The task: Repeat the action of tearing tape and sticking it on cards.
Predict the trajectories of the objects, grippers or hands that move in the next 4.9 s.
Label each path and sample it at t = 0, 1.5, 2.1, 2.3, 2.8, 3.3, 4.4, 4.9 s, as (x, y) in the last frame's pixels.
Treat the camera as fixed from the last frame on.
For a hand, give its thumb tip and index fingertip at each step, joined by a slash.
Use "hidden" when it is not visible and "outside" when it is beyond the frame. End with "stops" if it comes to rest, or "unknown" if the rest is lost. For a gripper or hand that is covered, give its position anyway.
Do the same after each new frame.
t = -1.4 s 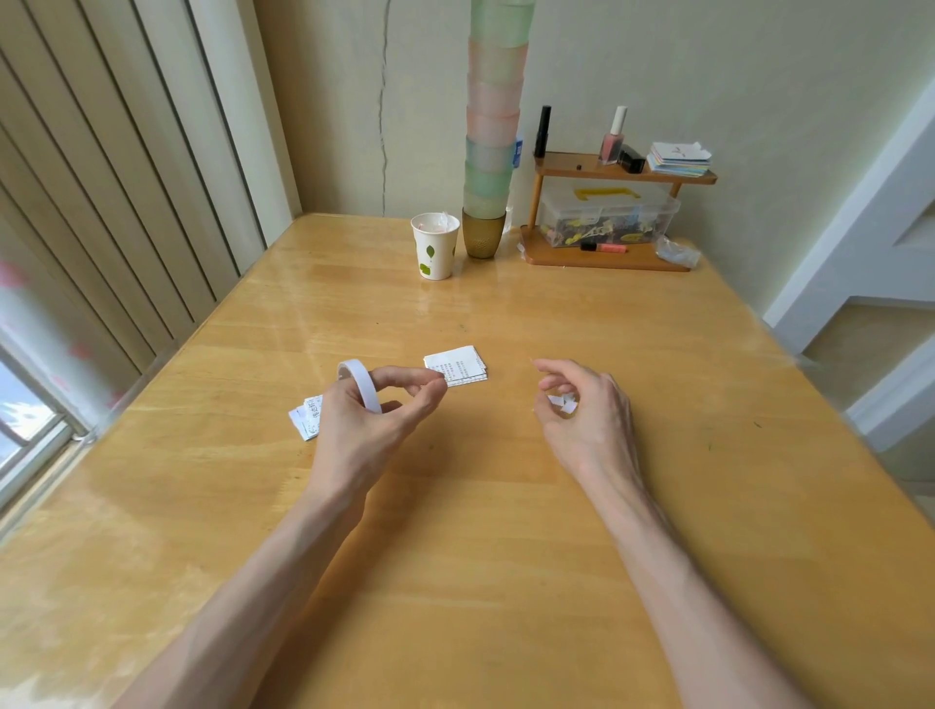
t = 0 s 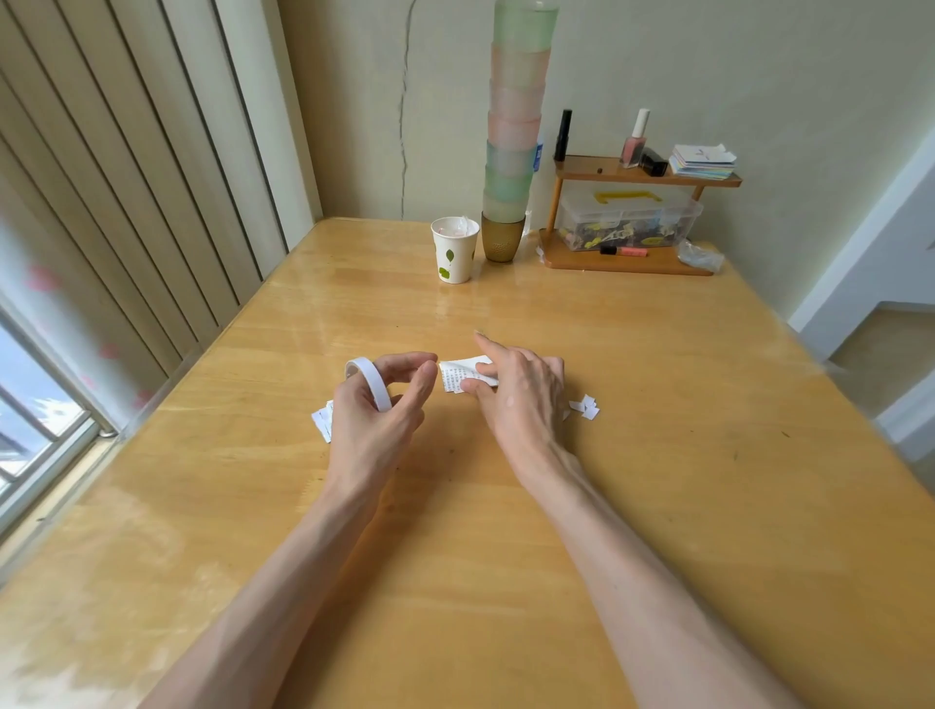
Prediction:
white tape roll: (370, 384) (382, 386) (405, 392) (403, 391) (392, 387) (408, 394) (384, 387) (381, 384)
white card with printed text: (467, 374) (491, 460) stops
small clear tape piece: hidden hidden (482, 395) (481, 395) (469, 395) (488, 395) (507, 391) (485, 416)
left hand: (426, 360)/(431, 361) (446, 383)/(447, 375) (473, 398)/(468, 402) (476, 394)/(467, 404) (467, 394)/(455, 413) (482, 398)/(471, 414) (438, 385)/(435, 368) (433, 376)/(435, 364)
right hand: (465, 378)/(481, 325) (498, 423)/(500, 388) (494, 419)/(481, 404) (490, 421)/(477, 406) (484, 422)/(472, 398) (500, 426)/(488, 377) (517, 388)/(519, 396) (506, 400)/(492, 418)

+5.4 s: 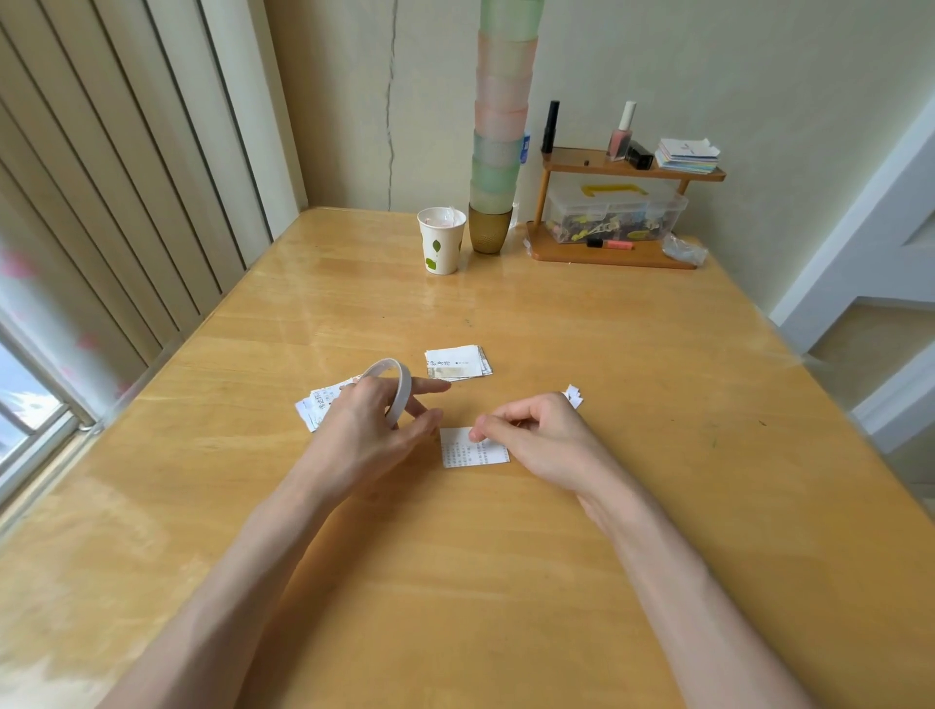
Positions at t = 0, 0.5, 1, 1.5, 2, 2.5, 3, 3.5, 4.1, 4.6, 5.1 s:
left hand: (440, 409)/(449, 406) (447, 428)/(458, 398) (453, 434)/(454, 411) (464, 438)/(456, 410) (465, 439)/(456, 408) (466, 440)/(459, 411) (465, 439)/(458, 412) (467, 439)/(457, 409) (467, 438)/(457, 411) (465, 454)/(460, 412) (465, 454)/(459, 409)
right hand: (477, 418)/(468, 436) (484, 427)/(478, 446) (487, 424)/(480, 446) (481, 425)/(476, 446) (485, 424)/(485, 451) (494, 429)/(481, 445) (490, 416)/(489, 421) (471, 435)/(478, 425) (477, 429)/(486, 420) (487, 415)/(492, 409) (459, 424)/(484, 403)

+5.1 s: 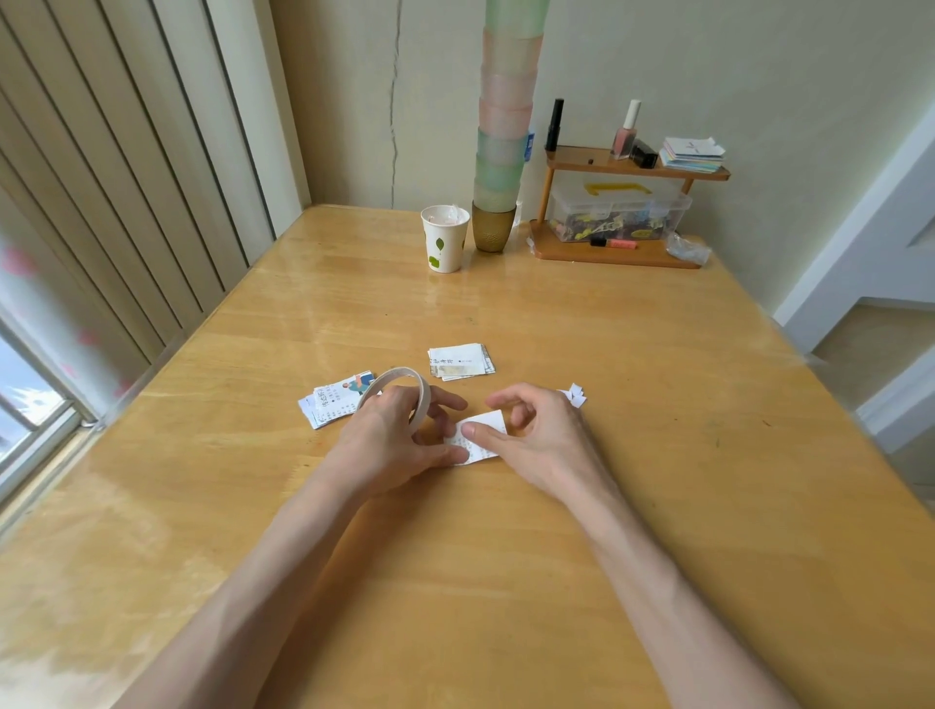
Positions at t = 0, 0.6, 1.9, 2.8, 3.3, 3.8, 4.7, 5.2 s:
white tape roll: (396, 396) (395, 396) (363, 369) (380, 376) (351, 370) (353, 370) (356, 370) (381, 388)
white card with printed text: (478, 437) (480, 444) (493, 456) stops
white card with QR code and beige stripe: (459, 360) (459, 360) (458, 362) (470, 393) (475, 440) stops
left hand: (468, 452)/(462, 407) (468, 451)/(464, 404) (420, 382)/(425, 358) (441, 377)/(438, 397) (408, 377)/(414, 371) (414, 382)/(417, 375) (413, 384)/(419, 377) (441, 433)/(439, 428)
right hand: (462, 422)/(487, 401) (493, 394)/(499, 391) (457, 365)/(469, 353) (488, 379)/(495, 383) (490, 413)/(498, 411) (490, 417)/(498, 415) stops

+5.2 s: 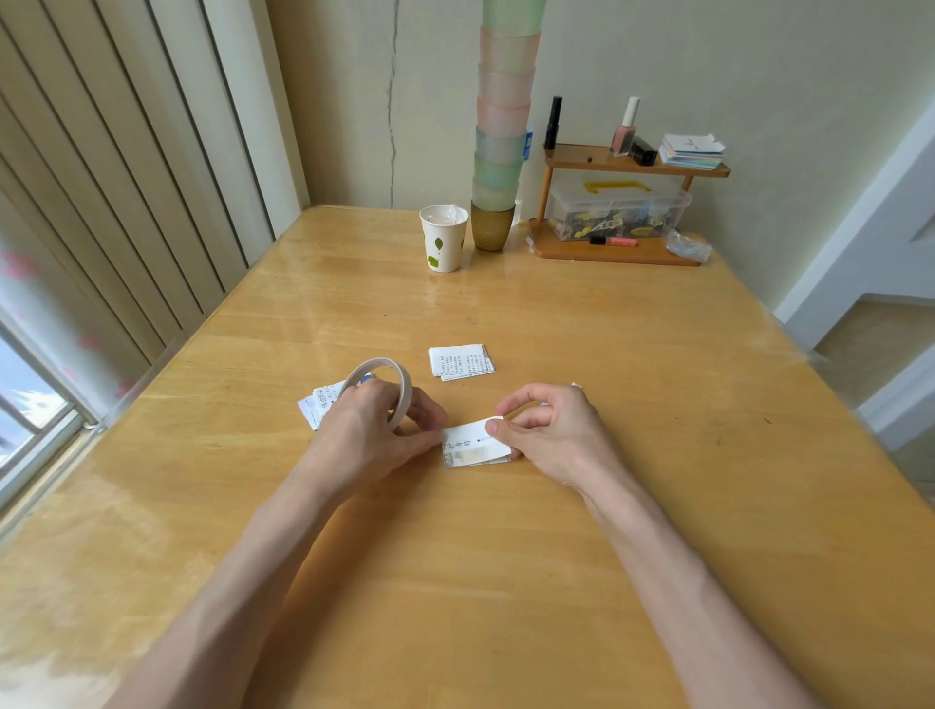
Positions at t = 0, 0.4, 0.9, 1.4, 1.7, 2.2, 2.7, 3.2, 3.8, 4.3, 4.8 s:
white tape roll: (380, 389) (384, 391) (389, 395) (390, 396) (389, 396) (392, 398) (399, 395) (402, 383) stops
white card with QR code and beige stripe: (476, 441) (476, 441) (477, 443) (476, 445) (473, 445) (475, 445) (477, 422) (479, 392) stops
left hand: (441, 433)/(439, 429) (452, 433)/(443, 434) (453, 440)/(445, 439) (454, 439)/(448, 437) (455, 437)/(448, 423) (470, 449)/(450, 421) (466, 401)/(454, 418) (465, 386)/(453, 404) (461, 384)/(457, 397) (461, 381)/(453, 407) (461, 380)/(452, 408)
right hand: (487, 422)/(498, 417) (486, 421)/(498, 416) (487, 422)/(498, 417) (475, 432)/(493, 412) (466, 436)/(479, 410) (470, 454)/(484, 432) (471, 405)/(478, 416) (483, 382)/(483, 381) (480, 382)/(486, 396) (479, 383)/(485, 401) (484, 374)/(488, 399)

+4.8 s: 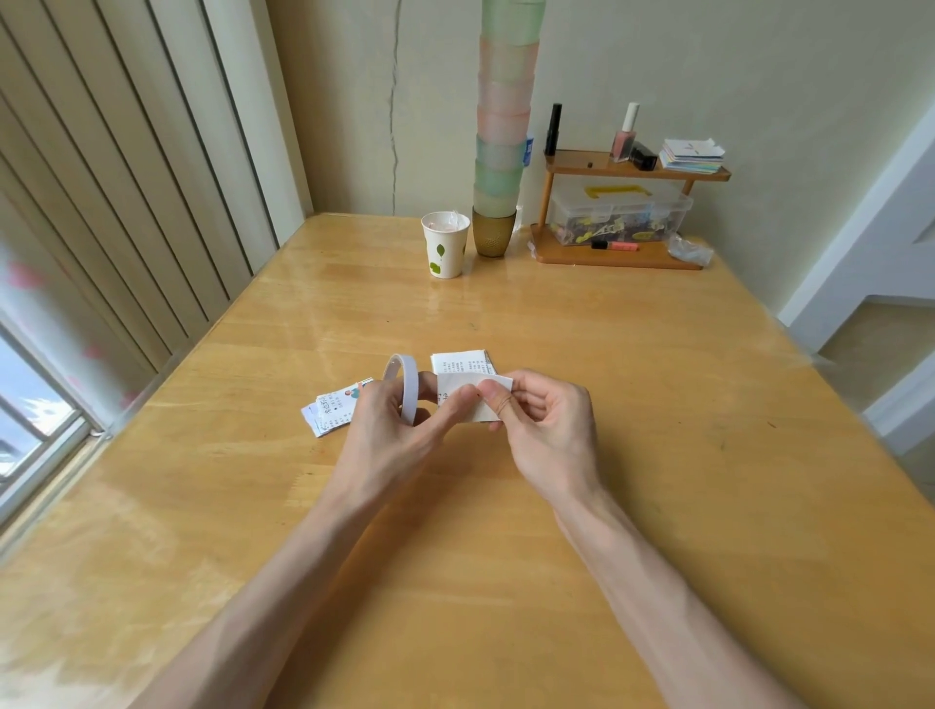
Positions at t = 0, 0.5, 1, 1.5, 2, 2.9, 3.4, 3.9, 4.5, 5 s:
white tape roll: (403, 386) (394, 385) (389, 380) (387, 379) (400, 385) (295, 353) (268, 351) (418, 404) (473, 394) (445, 376)
white card with QR code and beige stripe: (473, 398) (469, 398) (467, 395) (459, 385) (469, 397) (408, 372) (354, 402) stops
left hand: (463, 386)/(454, 415) (464, 385)/(455, 405) (459, 381)/(448, 404) (451, 373)/(445, 395) (464, 393)/(455, 408) (354, 327)/(356, 333) (318, 317)/(327, 326) (463, 431)/(458, 446) (471, 413)/(507, 413) (466, 391)/(473, 423)
right hand: (485, 380)/(490, 405) (483, 382)/(483, 408) (479, 388)/(485, 401) (479, 388)/(491, 384) (490, 381)/(495, 385) (439, 374)/(447, 381) (378, 392)/(391, 390) (459, 389)/(435, 349) (503, 388)/(478, 364) (470, 393)/(469, 364)

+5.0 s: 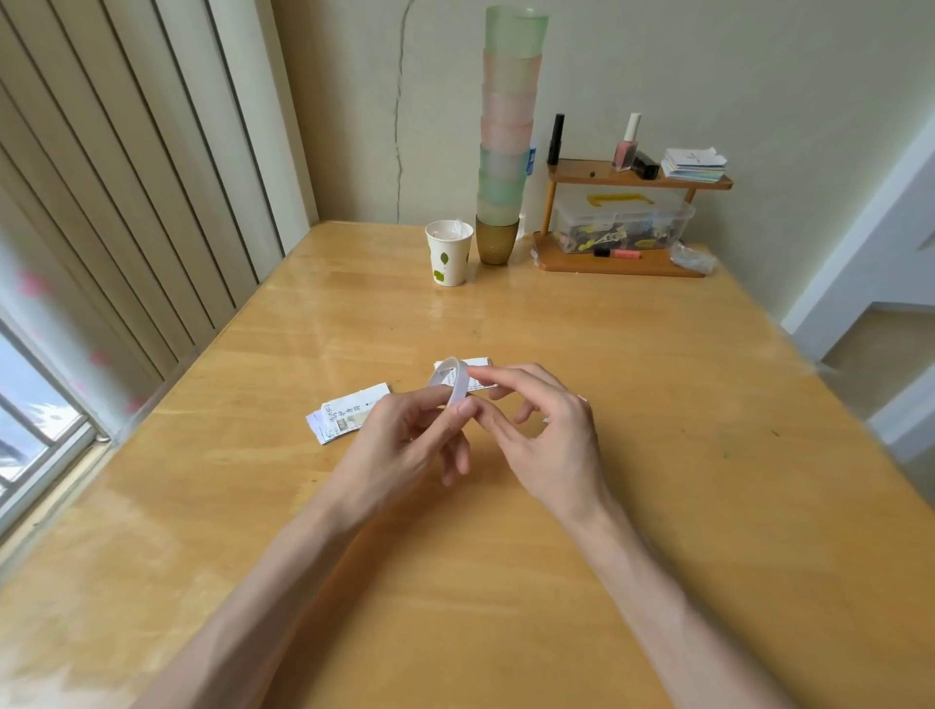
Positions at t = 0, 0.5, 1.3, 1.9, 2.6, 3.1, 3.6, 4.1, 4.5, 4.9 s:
white tape roll: (449, 384) (448, 385) (449, 389) (446, 390) (448, 397) (450, 419) (463, 433) (464, 468) (413, 371) (406, 387)
small white-backed tape piece: hidden hidden hidden hidden hidden (466, 409) (478, 369) (473, 369) (485, 371) (477, 384)
left hand: (469, 399)/(476, 431) (465, 399)/(463, 438) (465, 404)/(459, 434) (466, 406)/(464, 442) (456, 408)/(446, 448) (463, 415)/(453, 459) (458, 392)/(456, 444) (468, 397)/(516, 439) (438, 362)/(471, 381) (469, 387)/(456, 408)
right hand: (473, 402)/(472, 372) (476, 398)/(476, 373) (477, 398)/(482, 389) (478, 404)/(474, 398) (464, 410)/(465, 399) (473, 416)/(473, 421) (480, 408)/(477, 371) (477, 402)/(476, 368) (490, 397)/(483, 373) (493, 407)/(478, 392)

